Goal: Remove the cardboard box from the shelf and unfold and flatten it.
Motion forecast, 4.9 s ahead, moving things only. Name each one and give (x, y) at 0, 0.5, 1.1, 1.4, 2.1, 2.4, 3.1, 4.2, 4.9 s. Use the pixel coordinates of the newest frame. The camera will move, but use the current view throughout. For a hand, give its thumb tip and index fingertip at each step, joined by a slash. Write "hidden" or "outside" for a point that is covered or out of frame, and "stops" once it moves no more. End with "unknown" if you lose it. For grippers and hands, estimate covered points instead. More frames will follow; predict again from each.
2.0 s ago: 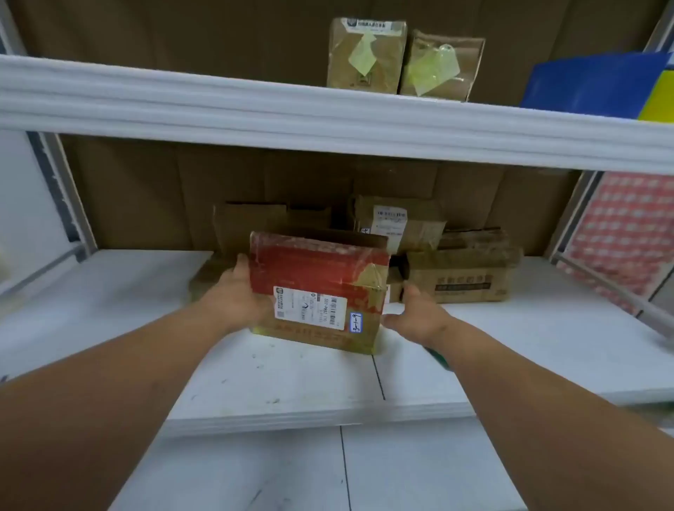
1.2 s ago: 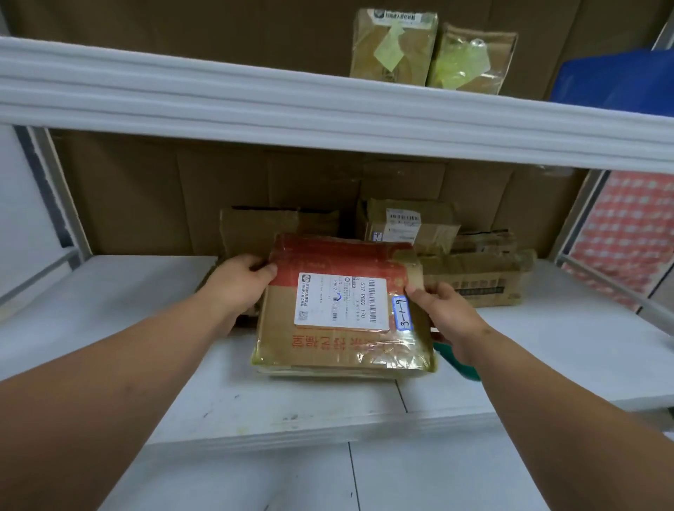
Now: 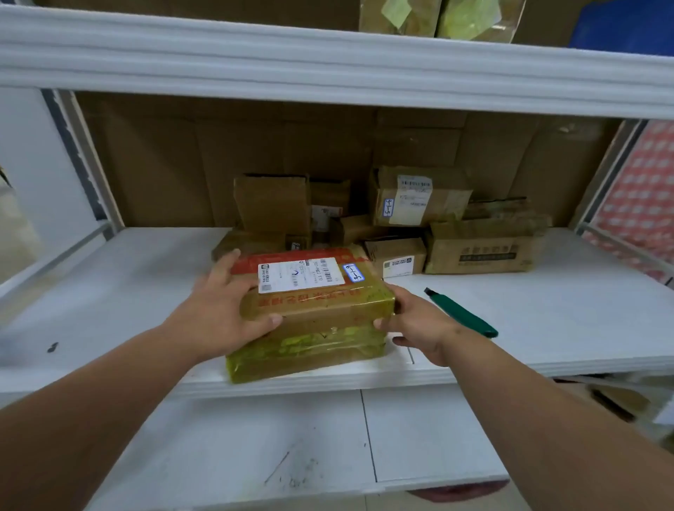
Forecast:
red and brown cardboard box: (310, 312) (316, 312) (317, 307) (320, 308) (317, 309) (316, 309) (317, 309) (318, 311) (402, 307)
green utility knife: (461, 313) (449, 305) (453, 321) (440, 328) (425, 326) (427, 320) (419, 334) (437, 334) (472, 342)
left hand: (286, 316)/(266, 274) (357, 307)/(355, 268) (362, 305)/(356, 276) (364, 308)/(356, 277) (365, 307)/(358, 276) (363, 306)/(358, 276) (364, 307)/(358, 277) (323, 309)/(309, 262) (396, 325)/(414, 295)
right hand: (375, 327)/(368, 288) (462, 328)/(465, 315) (454, 335)/(443, 324) (432, 333)/(429, 338) (425, 336)/(421, 336) (418, 321)/(422, 333) (412, 340)/(419, 348) (430, 340)/(437, 352) (462, 321)/(455, 327)

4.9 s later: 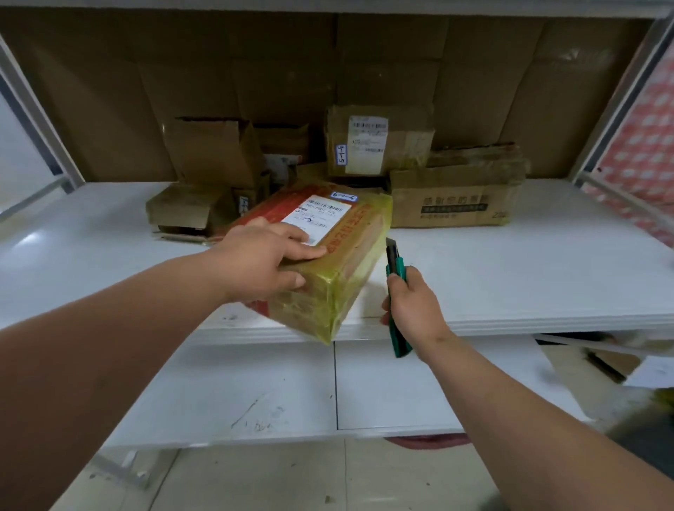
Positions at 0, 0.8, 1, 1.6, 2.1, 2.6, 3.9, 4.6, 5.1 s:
red and brown cardboard box: (316, 258) (319, 255) (317, 256) (315, 253) (317, 254) (317, 252) (320, 247) (300, 251) (295, 253)
green utility knife: (397, 297) (408, 308) (405, 305) (401, 309) (400, 309) (395, 325) (376, 334) (308, 323) (317, 314)
left hand: (308, 277)/(332, 245) (371, 263)/(374, 232) (369, 263)/(372, 232) (369, 264)/(373, 234) (371, 266)/(376, 236) (371, 265)/(376, 237) (310, 277)/(343, 235) (288, 284)/(322, 246) (285, 283)/(322, 247)
right hand: (394, 275)/(388, 282) (402, 320)/(403, 323) (399, 317)/(401, 321) (396, 323)/(398, 327) (399, 328)/(403, 331) (394, 352)/(397, 348) (370, 340)/(365, 316) (309, 327)/(310, 306) (320, 320)/(320, 293)

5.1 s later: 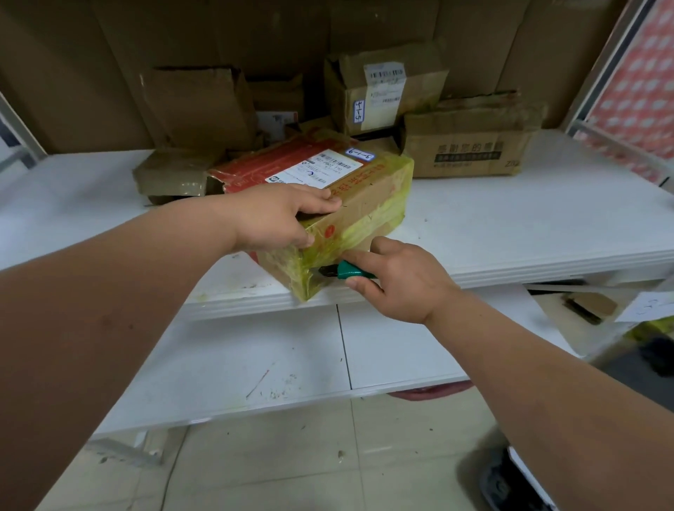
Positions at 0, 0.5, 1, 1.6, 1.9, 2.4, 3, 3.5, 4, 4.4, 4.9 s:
red and brown cardboard box: (319, 209) (341, 200) (345, 198) (345, 194) (339, 194) (339, 191) (365, 186) (354, 195) (352, 207) (348, 209) (333, 207)
green utility knife: (350, 271) (365, 243) (388, 224) (396, 218) (418, 200) (424, 197) (451, 211) (469, 213) stops
left hand: (312, 241)/(346, 201) (310, 234)/(355, 204) (311, 218)/(349, 191) (355, 239)/(344, 189) (338, 231)/(349, 172) (339, 232)/(344, 183) (394, 233)/(356, 185) (352, 155)/(325, 174) (359, 159)/(331, 189) (350, 181)/(307, 190) (310, 205)/(219, 192)
right hand: (349, 277)/(343, 252) (365, 251)/(359, 233) (387, 230)/(381, 220) (400, 227)/(398, 214) (416, 206)/(412, 196) (427, 203)/(419, 189) (447, 215)/(444, 208) (396, 239)/(366, 209) (375, 205)/(401, 168) (383, 190)/(385, 182) (403, 203)/(397, 198)

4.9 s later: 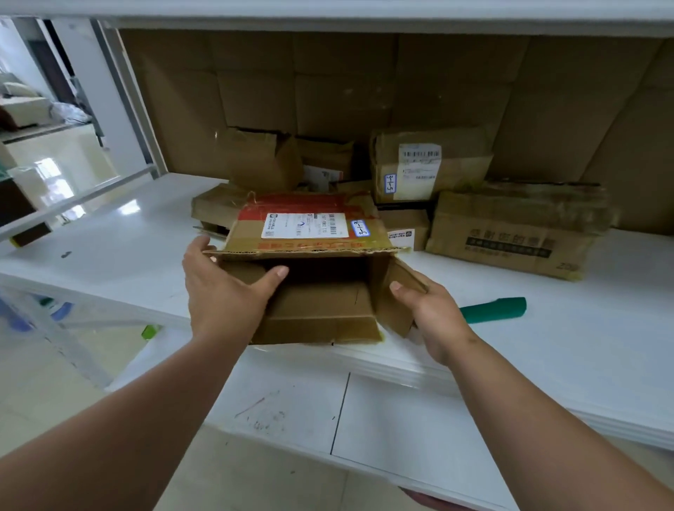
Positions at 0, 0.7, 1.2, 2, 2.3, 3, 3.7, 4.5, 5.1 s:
red and brown cardboard box: (307, 269) (288, 264) (282, 277) (249, 289) (272, 308) (269, 296) (277, 324) (292, 338) (292, 307)
left hand: (282, 263)/(206, 235) (201, 254)/(214, 211) (208, 274)/(226, 249) (247, 292)/(280, 278) (217, 301)/(262, 310) (223, 324)/(236, 258) (234, 293)/(260, 271) (258, 349)/(267, 299) (282, 316)/(274, 273)
right hand: (388, 282)/(384, 276) (376, 295)/(365, 283) (367, 295)/(354, 278) (345, 321)/(343, 297) (375, 314)/(364, 285) (326, 346)/(308, 317) (331, 371)/(308, 346) (353, 364)/(354, 305) (286, 324)/(318, 306)

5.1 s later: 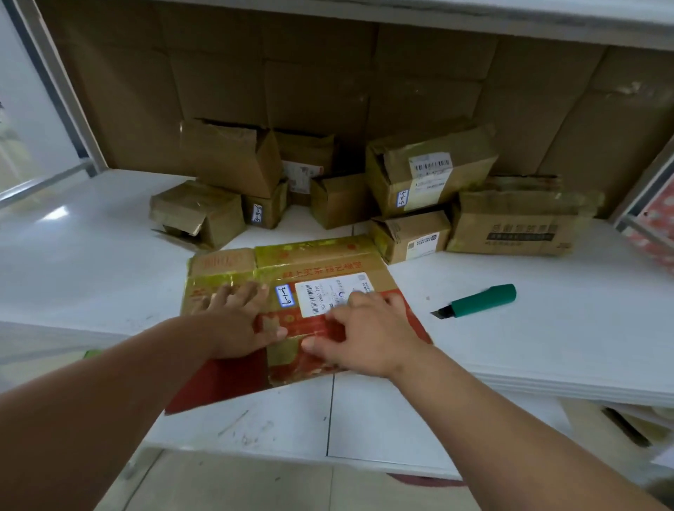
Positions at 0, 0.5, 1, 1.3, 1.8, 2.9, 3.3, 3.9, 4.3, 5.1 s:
red and brown cardboard box: (297, 316) (296, 318) (304, 313) (295, 323) (295, 327) (261, 347) (193, 337) (133, 300) (113, 278) (101, 236)
left hand: (286, 327)/(267, 280) (254, 322)/(244, 280) (280, 311)/(273, 285) (288, 299)/(266, 264) (280, 287)/(252, 253) (111, 322)/(121, 305) (56, 300)/(53, 279) (3, 321)/outside (73, 292)/(61, 272) (3, 285)/(65, 246)
right hand: (305, 336)/(324, 312) (319, 319)/(332, 287) (286, 323)/(279, 297) (286, 294)/(290, 259) (323, 277)/(339, 249) (331, 325)/(340, 328) (247, 336)/(244, 339) (131, 321)/(138, 310) (93, 301)/(85, 307) (130, 233)/(143, 224)

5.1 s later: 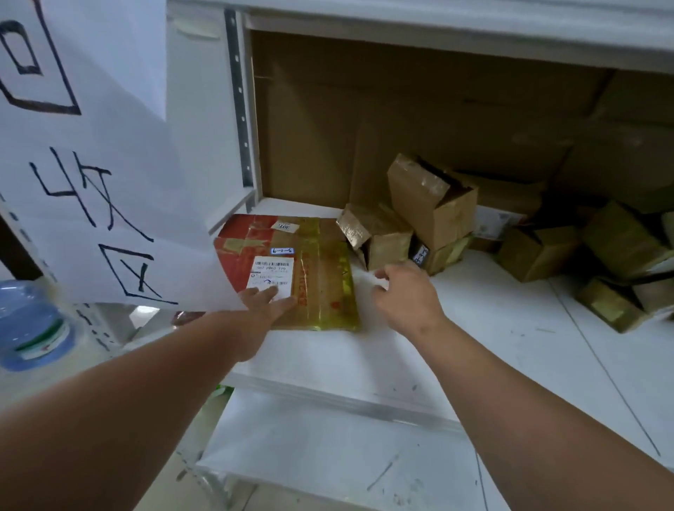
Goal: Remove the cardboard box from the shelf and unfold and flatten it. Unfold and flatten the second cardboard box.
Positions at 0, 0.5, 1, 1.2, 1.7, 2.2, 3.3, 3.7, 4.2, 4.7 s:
red and brown cardboard box: (284, 272) (280, 269) (289, 270) (292, 267) (297, 251) stops
small taped brown cardboard box: (375, 236) (367, 222) (397, 238) (405, 246) (424, 291) (474, 330) (546, 341) (546, 346) (546, 354) (546, 324)
left hand: (250, 333)/(294, 292) (337, 315)/(319, 279) (336, 321)/(323, 279) (335, 318)/(329, 277) (373, 304)/(364, 254) (468, 359)/(463, 299) (600, 322)/(531, 327) (583, 343)/(526, 311) (537, 345)/(542, 322) (544, 318)/(555, 277)
right hand: (378, 287)/(376, 274) (351, 252)/(349, 212) (387, 248)/(392, 226) (410, 258)/(408, 243) (464, 293)/(446, 281) (510, 372)/(513, 316) (584, 359)/(630, 323) (642, 362)/(622, 336) (659, 386)/(617, 353) (663, 343)/(651, 317)

